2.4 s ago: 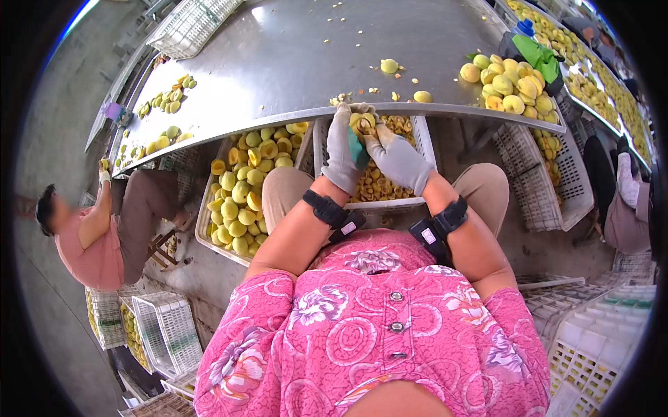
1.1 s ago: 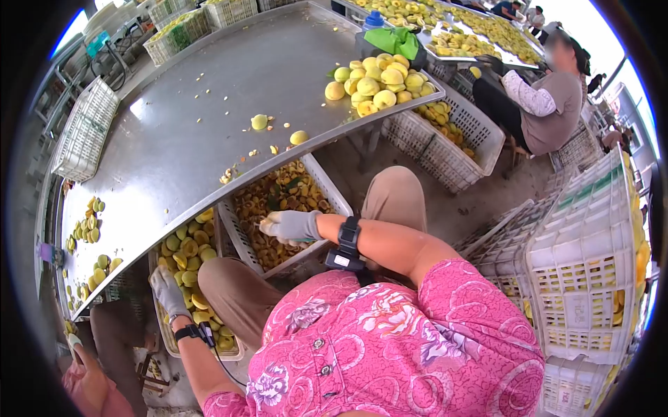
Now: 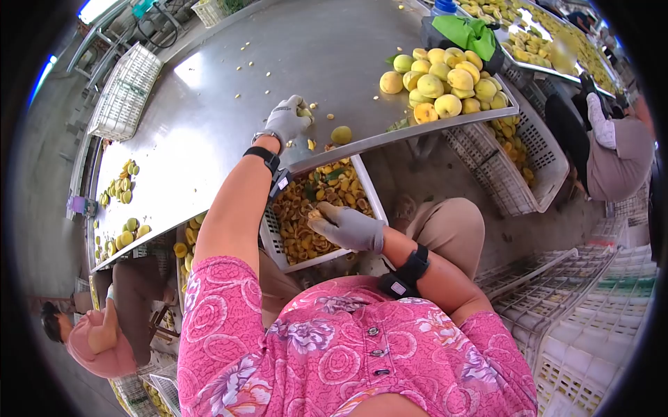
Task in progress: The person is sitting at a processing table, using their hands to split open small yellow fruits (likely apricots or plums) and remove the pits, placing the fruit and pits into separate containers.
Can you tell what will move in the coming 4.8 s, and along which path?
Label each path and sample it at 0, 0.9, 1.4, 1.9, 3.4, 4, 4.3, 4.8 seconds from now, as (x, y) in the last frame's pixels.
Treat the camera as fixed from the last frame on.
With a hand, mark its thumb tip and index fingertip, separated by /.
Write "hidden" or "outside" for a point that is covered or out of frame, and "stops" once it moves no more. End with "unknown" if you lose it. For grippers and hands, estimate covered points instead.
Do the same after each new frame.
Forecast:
yellow-green peach half: (304, 113) (274, 204) (262, 221) (249, 224) (255, 246) (239, 238) hidden hidden
small pitting knife with wooden handle: (315, 216) (290, 209) (272, 232) (265, 228) (268, 257) (256, 270) (285, 246) (292, 233)
pile of pitted peach halves: (190, 242) (190, 242) (190, 242) (190, 242) (190, 242) (190, 242) (190, 242) (183, 295)
left hand: (308, 118)/(305, 106) (245, 193)/(273, 187) (231, 204)/(262, 203) (216, 217)/(242, 211) (223, 220)/(255, 231) (207, 222)/(226, 229) (189, 256)/(186, 251) (215, 285)/(201, 276)
right hand: (312, 220)/(320, 216) (285, 216)/(283, 212) (269, 239)/(267, 240) (262, 236)/(262, 230) (259, 259)/(269, 270) (257, 249)/(256, 275) (278, 237)/(287, 250) (281, 238)/(291, 230)

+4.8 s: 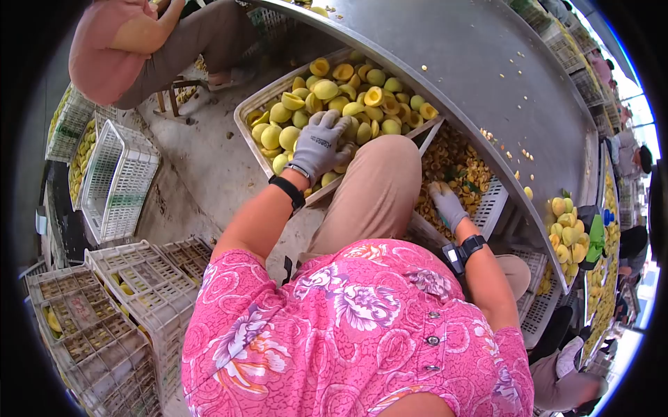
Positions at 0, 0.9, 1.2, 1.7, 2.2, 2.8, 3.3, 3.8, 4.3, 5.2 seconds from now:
pile of pitted peach halves: (334, 113) (336, 113) (327, 109) (337, 113) (326, 109) (327, 108) (330, 120) (330, 110) (331, 110) (341, 126)
pile of peach pits and scraps: (454, 169) (454, 169) (454, 169) (454, 169) (454, 169) (454, 169) (454, 169) (454, 169) (454, 169) (436, 188)
left hand: (347, 140)/(346, 117) (357, 102)/(354, 80) (390, 85)/(385, 69) (336, 77)/(332, 70) (314, 111)/(311, 93) (293, 91)/(291, 72) (330, 84)/(323, 67) (320, 137)/(317, 119) (361, 118)/(352, 88) (376, 77)/(370, 65)
right hand: (430, 182)/(432, 183) (369, 114)/(364, 93) (393, 99)/(392, 86) (373, 95)/(373, 77) (355, 116)/(349, 94) (357, 103)/(350, 87) (365, 115)/(358, 94) (397, 123)/(395, 103) (385, 129)/(385, 105) (451, 201)/(454, 194)

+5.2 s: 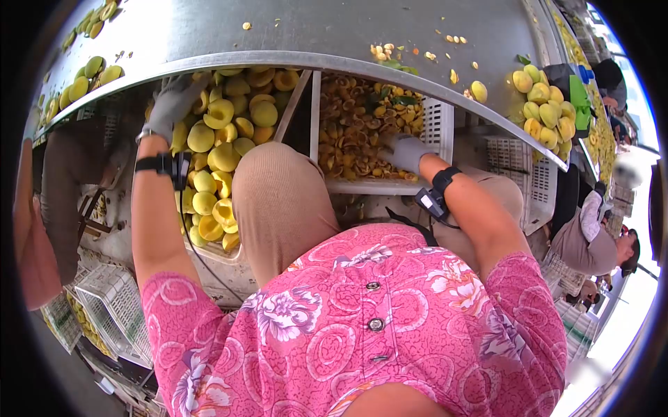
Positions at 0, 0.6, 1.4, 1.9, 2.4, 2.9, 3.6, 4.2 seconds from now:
pile of pitted peach halves: (221, 141) (214, 133) (185, 123) stops
pile of peach pits and scraps: (363, 130) (382, 134) (365, 132) (365, 133) (364, 128) (370, 126) stops
left hand: (210, 73)/(199, 62) (240, 149)/(218, 116) (334, 19)/(313, 5) (334, 19)/(316, 12) (334, 20)/(316, 16) (338, 20)/(320, 18) (335, 21)/(321, 25) (330, 17)/(314, 18)
right hand: (387, 141)/(386, 128) (401, 157)/(407, 144) (352, 138)/(343, 129) (406, 148)/(394, 136) (373, 114)/(376, 102) (379, 162)/(368, 146) (400, 115)/(401, 100) (368, 119)/(370, 99)

